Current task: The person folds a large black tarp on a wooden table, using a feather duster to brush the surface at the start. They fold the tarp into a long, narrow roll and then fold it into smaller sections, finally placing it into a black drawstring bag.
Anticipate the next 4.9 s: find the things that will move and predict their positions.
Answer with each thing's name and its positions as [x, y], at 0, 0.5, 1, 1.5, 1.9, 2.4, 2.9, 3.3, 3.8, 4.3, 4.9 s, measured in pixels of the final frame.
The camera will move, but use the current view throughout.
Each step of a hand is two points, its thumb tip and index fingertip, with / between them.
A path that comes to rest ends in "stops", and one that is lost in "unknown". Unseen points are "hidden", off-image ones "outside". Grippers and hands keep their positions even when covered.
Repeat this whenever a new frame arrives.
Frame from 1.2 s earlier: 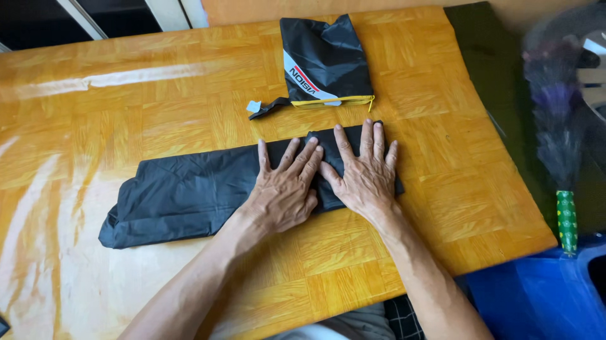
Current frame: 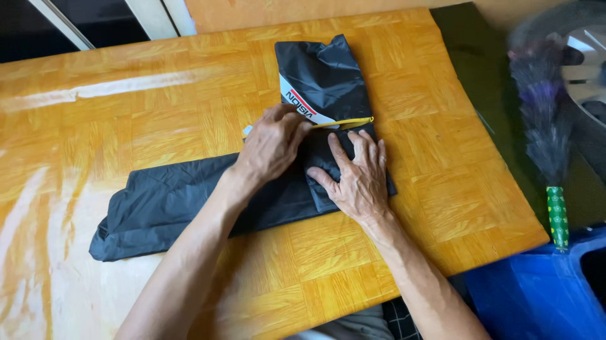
folded black tarp: [248, 200] [239, 196] [225, 199] [201, 205] [208, 203] [207, 205] [198, 208] [197, 208] [201, 205] [209, 207] [210, 201]
left hand: [307, 124]/[305, 122] [307, 172]/[308, 146] [301, 186]/[300, 155] [283, 200]/[283, 161] [283, 199]/[282, 159] [283, 199]/[281, 161] [282, 200]/[281, 159] [283, 202]/[279, 158] [264, 224]/[245, 191] [169, 263]/[147, 262] [168, 204]/[149, 220]
right hand: [309, 172]/[331, 137] [311, 174]/[331, 136] [309, 176]/[316, 147] [282, 181]/[285, 146] [327, 130]/[326, 140] [333, 120]/[329, 137] [311, 162]/[314, 132] [280, 189]/[274, 153] stops

